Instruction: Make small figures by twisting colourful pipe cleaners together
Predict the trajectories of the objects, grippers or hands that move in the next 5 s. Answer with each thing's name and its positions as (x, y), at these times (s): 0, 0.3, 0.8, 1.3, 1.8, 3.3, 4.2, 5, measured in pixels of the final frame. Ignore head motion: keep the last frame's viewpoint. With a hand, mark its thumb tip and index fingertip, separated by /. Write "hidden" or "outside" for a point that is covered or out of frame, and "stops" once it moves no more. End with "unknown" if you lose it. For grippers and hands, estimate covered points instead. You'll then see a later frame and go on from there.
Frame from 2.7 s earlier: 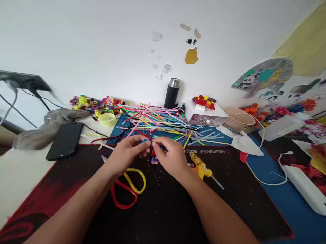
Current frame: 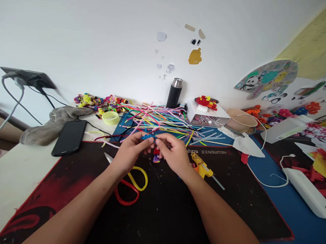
left hand: (157, 138)/(152, 143) (157, 139)/(152, 143) (157, 139)/(153, 142) (144, 127)/(146, 133) (148, 131)/(147, 138) (148, 131)/(146, 138) (150, 133)/(147, 139) (150, 133)/(147, 138)

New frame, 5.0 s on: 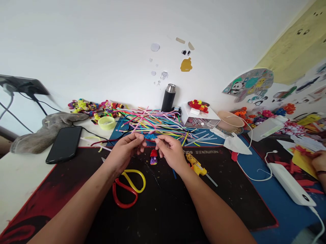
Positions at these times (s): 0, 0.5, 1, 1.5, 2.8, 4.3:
left hand: (147, 136)/(144, 141) (148, 138)/(146, 144) (150, 139)/(147, 145) (149, 139)/(147, 145) (151, 144)/(151, 138) (152, 145)/(151, 134)

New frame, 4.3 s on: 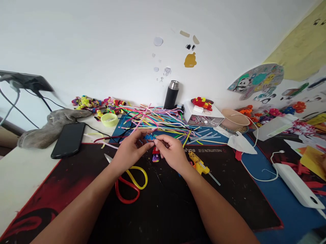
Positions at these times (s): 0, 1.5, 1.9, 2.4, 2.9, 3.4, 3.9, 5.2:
blue pipe cleaner: (150, 137) (152, 141) (152, 141) (135, 130) (126, 121) (127, 117) (120, 111) (124, 118)
scissors with red and yellow handles: (124, 177) (124, 177) (124, 177) (124, 177) (121, 177) (123, 181) (138, 178) (144, 148)
left hand: (155, 142)/(153, 131) (151, 142)/(150, 142) (151, 143)/(152, 144) (136, 132)/(133, 133) (124, 123)/(121, 126) (124, 122)/(122, 128) (116, 119)/(114, 123) (124, 121)/(121, 125)
right hand: (155, 140)/(152, 142) (155, 143)/(151, 143) (155, 143)/(150, 144) (167, 127)/(164, 131) (126, 189)/(130, 175) (129, 195)/(124, 181) (135, 190)/(136, 169) (152, 147)/(137, 144)

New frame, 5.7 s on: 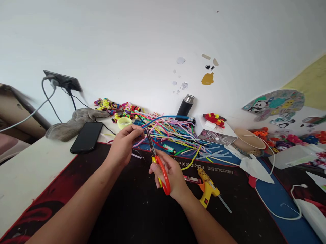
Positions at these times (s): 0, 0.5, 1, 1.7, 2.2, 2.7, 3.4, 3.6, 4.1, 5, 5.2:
blue pipe cleaner: (145, 126) (147, 132) (148, 132) (149, 131) (149, 131) (149, 131) (151, 133) (151, 133) (153, 133) stops
left hand: (145, 129)/(142, 132) (150, 132)/(145, 136) (151, 132)/(147, 137) (151, 131)/(147, 136) (151, 131)/(148, 136) (150, 130)/(147, 135) (152, 132)/(148, 136) (153, 132)/(149, 136) (155, 134)/(150, 138) stops
right hand: (148, 164)/(149, 151) (147, 165)/(148, 150) (150, 161)/(151, 148) (154, 159)/(152, 147) (157, 161)/(150, 146) (161, 166)/(147, 149) (156, 162)/(147, 150) (151, 163)/(147, 149) (152, 161)/(148, 149) stops

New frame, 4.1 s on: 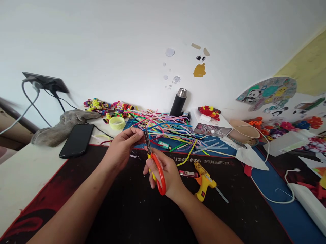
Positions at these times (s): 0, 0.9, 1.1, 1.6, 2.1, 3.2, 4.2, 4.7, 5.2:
blue pipe cleaner: (144, 131) (145, 131) (144, 132) (142, 126) (145, 130) (120, 127) (151, 139) (156, 146) (156, 147)
scissors with red and yellow handles: (152, 157) (152, 156) (152, 156) (152, 155) (152, 157) (147, 162) (127, 185) stops
left hand: (145, 132)/(141, 136) (146, 133)/(142, 136) (146, 133)/(143, 137) (141, 127)/(141, 131) (147, 133)/(143, 136) (122, 121)/(120, 124) (150, 138)/(149, 135) (157, 147)/(155, 144) (159, 150)/(156, 146)
right hand: (144, 160)/(141, 147) (143, 159)/(141, 147) (142, 159)/(140, 148) (143, 158)/(141, 148) (141, 161)/(140, 150) (137, 164)/(136, 157) (158, 139)/(156, 144) (157, 144)/(157, 151) (157, 148)/(157, 151)

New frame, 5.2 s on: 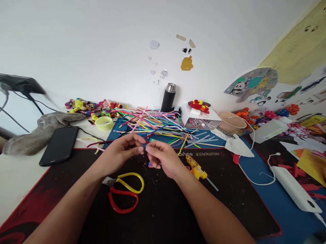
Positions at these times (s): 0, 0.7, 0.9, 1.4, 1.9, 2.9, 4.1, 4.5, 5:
blue pipe cleaner: (145, 146) (146, 147) (147, 145) (148, 142) (148, 143) (151, 144) stops
left hand: (147, 149)/(145, 144) (148, 150)/(146, 143) (146, 145)/(146, 140) (144, 144)/(142, 150) (146, 146)/(143, 149) (150, 149)/(147, 148) (152, 150)/(147, 149) (151, 149)/(147, 150) (149, 151)/(148, 152)
right hand: (145, 147)/(147, 150) (146, 149)/(147, 151) (149, 143)/(151, 147) (153, 142)/(158, 146) (154, 142)/(156, 146) (153, 142)/(159, 148) (150, 145)/(157, 151) stops

